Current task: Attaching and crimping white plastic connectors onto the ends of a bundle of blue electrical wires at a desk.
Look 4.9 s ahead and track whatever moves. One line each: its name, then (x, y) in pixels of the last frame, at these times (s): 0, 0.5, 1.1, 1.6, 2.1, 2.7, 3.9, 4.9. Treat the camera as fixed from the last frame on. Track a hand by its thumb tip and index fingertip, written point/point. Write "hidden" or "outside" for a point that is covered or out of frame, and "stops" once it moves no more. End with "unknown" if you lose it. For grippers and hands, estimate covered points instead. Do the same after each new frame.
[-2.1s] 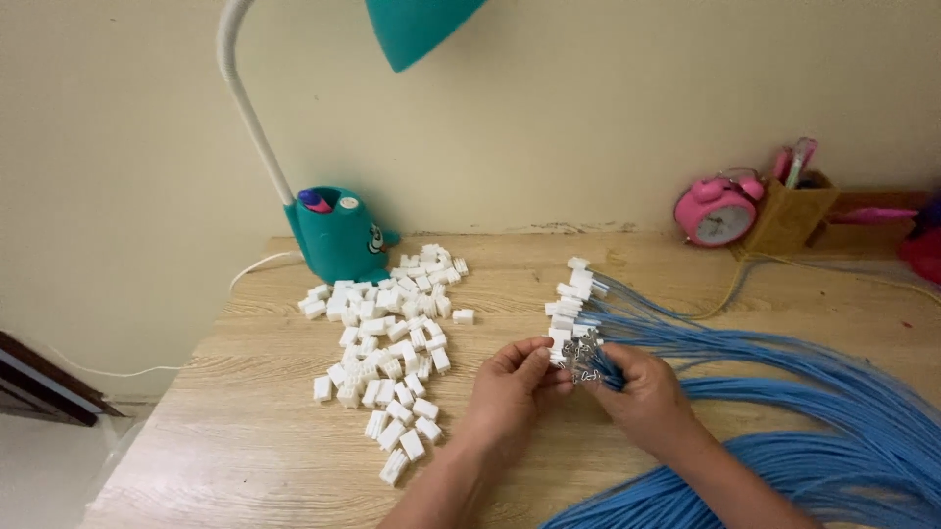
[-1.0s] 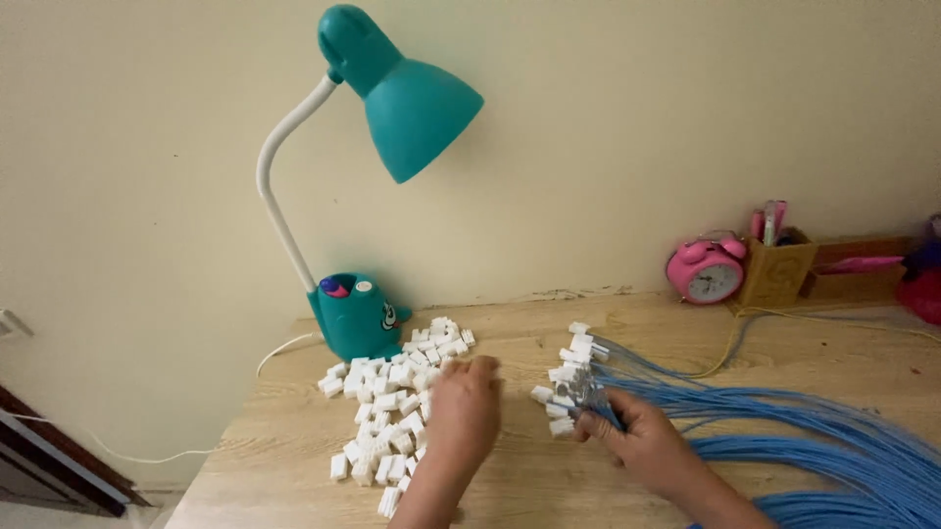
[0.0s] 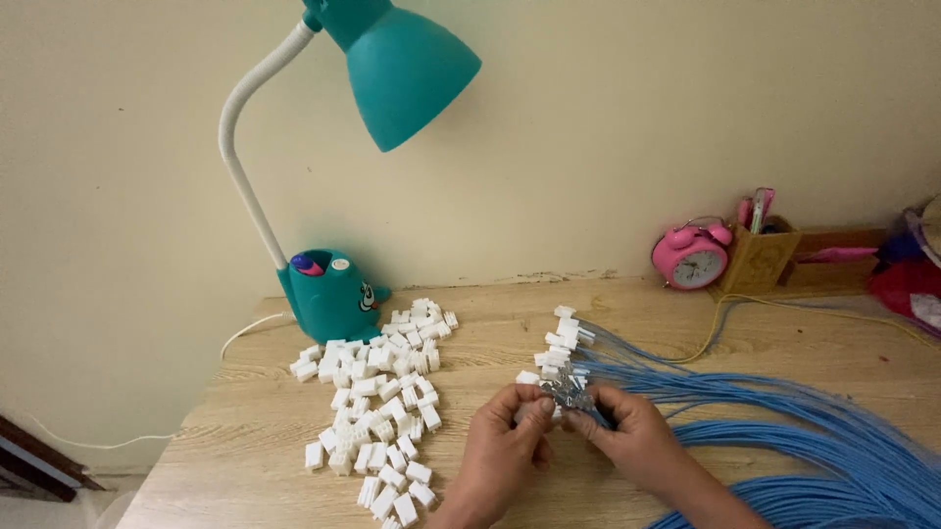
bundle of blue wires with metal terminals: (585, 403) (585, 401) (594, 391) (597, 391) (596, 398) (610, 389) (611, 401) (603, 408)
left hand: (552, 402)/(551, 407) (558, 408)/(568, 402) (538, 400)/(539, 408) (532, 393)/(536, 400) (541, 395)/(544, 403) (531, 398)/(531, 370) (531, 404)/(539, 384) (536, 409)/(538, 383)
right hand: (566, 417)/(563, 409) (575, 417)/(564, 412) (579, 411)/(573, 404) (578, 403)/(574, 396) (576, 409)/(573, 398) (588, 397)/(584, 390) (583, 413)/(579, 404) (578, 427)/(584, 408)

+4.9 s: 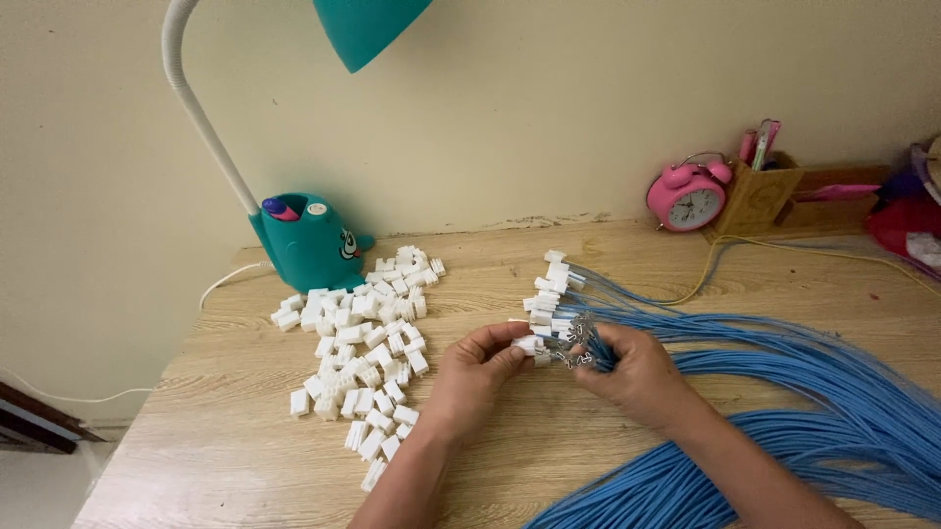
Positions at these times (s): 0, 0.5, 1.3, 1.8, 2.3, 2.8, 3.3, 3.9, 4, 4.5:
bundle of blue wires with metal terminals: (593, 350) (590, 350) (587, 347) (584, 333) (593, 332) (592, 325) (593, 329) (578, 347) (579, 347) (585, 341)
left hand: (525, 351)/(527, 326) (522, 353)/(530, 333) (541, 355)/(546, 340) (529, 337)/(533, 316) (538, 342)/(542, 339) (535, 345)/(539, 325) (540, 343)/(543, 339) (529, 357)/(538, 352) (530, 356)/(540, 351) (507, 349)/(515, 325)
right hand: (567, 368)/(574, 350) (568, 376)/(576, 362) (570, 359)/(572, 356) (567, 352)/(569, 358) (573, 344)/(572, 357) (572, 342)/(565, 333) (575, 343)/(569, 338) (561, 362)/(553, 353) (559, 359)/(555, 354) (564, 356)/(561, 350)

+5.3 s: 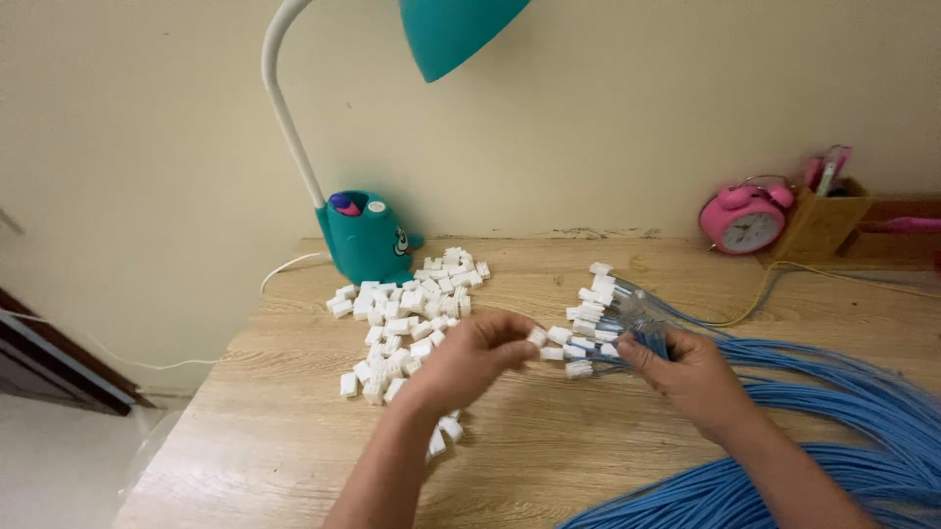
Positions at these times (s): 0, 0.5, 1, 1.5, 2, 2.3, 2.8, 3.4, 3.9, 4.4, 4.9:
bundle of blue wires with metal terminals: (647, 335) (644, 340) (639, 344) (638, 345) (635, 348) (631, 354) (629, 359) (619, 365) (636, 347) (634, 351) (619, 351)
white plastic connector: (537, 336) (559, 344) (564, 352) (563, 353) (566, 358) (564, 355) (570, 351) (574, 360) (565, 347) hidden hidden
left hand: (534, 348)/(538, 346) (550, 337)/(569, 334) (552, 336)/(574, 343) (553, 336)/(571, 345) (557, 340)/(573, 348) (554, 337)/(571, 347) (556, 335)/(571, 346) (567, 343)/(572, 359) (555, 332)/(565, 345) (541, 324)/(544, 319) (584, 342)/(584, 349)
right hand: (625, 346)/(621, 358) (617, 355)/(613, 353) (614, 360)/(611, 356) (614, 361)/(611, 356) (609, 364)/(601, 352) (607, 369)/(609, 363) (612, 374)/(611, 369) (603, 383)/(601, 373) (609, 356)/(605, 346) (610, 357)/(609, 365) (603, 364)/(602, 369)

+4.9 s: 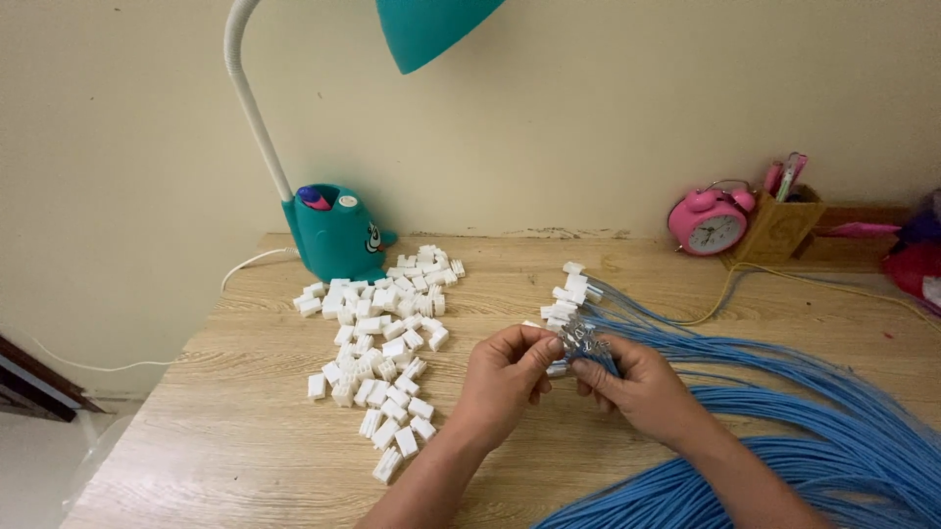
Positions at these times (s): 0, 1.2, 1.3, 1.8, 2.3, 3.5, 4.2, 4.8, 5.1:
bundle of blue wires with metal terminals: (593, 351) (583, 356) (582, 359) (585, 360) (605, 353) (604, 352) (599, 361) (614, 334) (599, 347)
white plastic connector: hidden hidden hidden hidden (539, 339) (548, 344) (555, 359) (530, 338) hidden
left hand: (558, 342)/(558, 349) (442, 340)/(436, 332) (440, 343)/(433, 341) (460, 341)/(463, 324) (549, 353)/(551, 323) (538, 349)/(550, 331) (557, 367)/(559, 347) (522, 345)/(531, 325) (552, 343)/(556, 327)
right hand: (576, 364)/(575, 369) (571, 368)/(573, 379) (570, 370)/(573, 379) (571, 368)/(572, 378) (584, 360)/(577, 361) (583, 360)/(584, 362) (580, 367)/(581, 369) (588, 348)/(577, 350) (580, 363)/(572, 366)

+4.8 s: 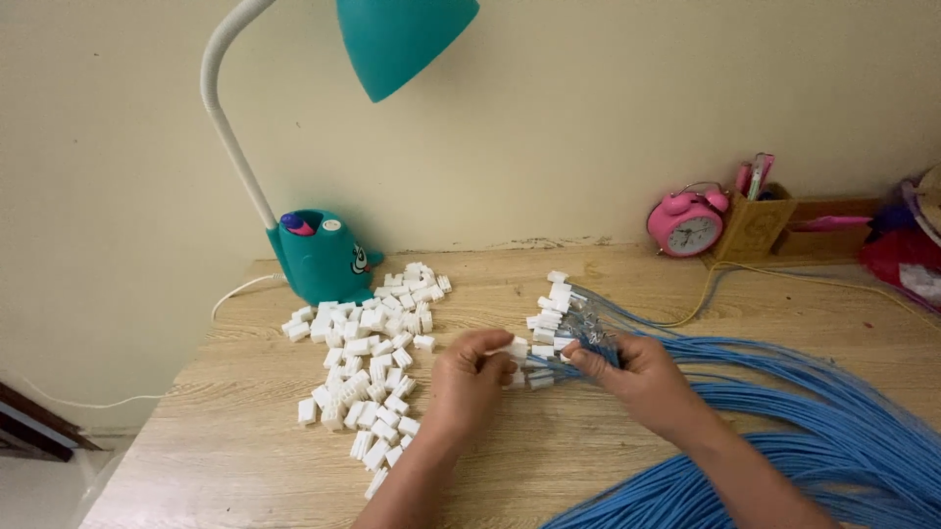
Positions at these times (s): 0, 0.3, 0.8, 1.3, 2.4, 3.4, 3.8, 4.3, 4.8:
bundle of blue wires with metal terminals: (597, 339) (584, 353) (576, 357) (575, 360) (585, 359) (594, 366) (592, 366) (610, 343) (599, 358)
white plastic connector: (423, 342) (423, 342) (423, 342) (423, 342) (423, 342) (423, 342) (459, 343) (511, 343) (527, 361)
left hand: (509, 356)/(517, 336) (536, 352)/(540, 336) (535, 344)/(547, 345) (536, 346)/(546, 360) (536, 346)/(535, 365) (502, 345)/(507, 363) (423, 352)/(427, 333) (516, 355)/(505, 341) (547, 381)/(538, 348)
right hand: (573, 355)/(563, 357) (566, 370)/(559, 374) (560, 377)/(558, 382) (558, 383)/(557, 380) (567, 369)/(566, 360) (570, 369)/(574, 368) (572, 368)/(576, 374) (579, 347)/(577, 353) (565, 362)/(564, 364)

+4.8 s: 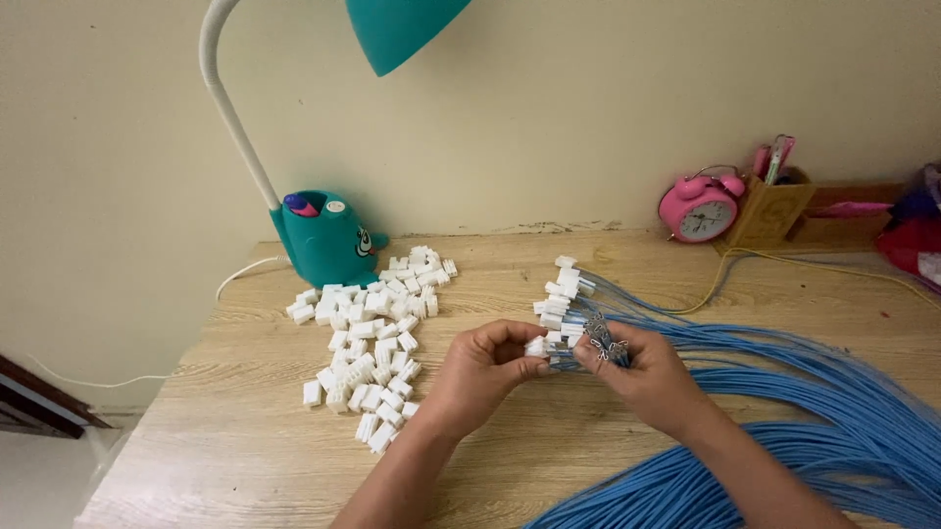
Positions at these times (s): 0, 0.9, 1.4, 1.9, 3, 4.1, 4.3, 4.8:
bundle of blue wires with metal terminals: (609, 345) (599, 356) (589, 365) (589, 353) (577, 362) (608, 344) stops
left hand: (555, 368)/(546, 334) (543, 369)/(536, 340) (551, 371)/(551, 348) (550, 367)/(549, 346) (535, 360)/(532, 354) (419, 348)/(415, 338) (409, 340)/(413, 340) (409, 366)/(421, 347)
right hand: (575, 349)/(573, 350) (577, 360)/(591, 365) (573, 376)/(584, 379) (565, 362)/(566, 365) (567, 379)/(574, 373) (580, 345)/(574, 340) stops

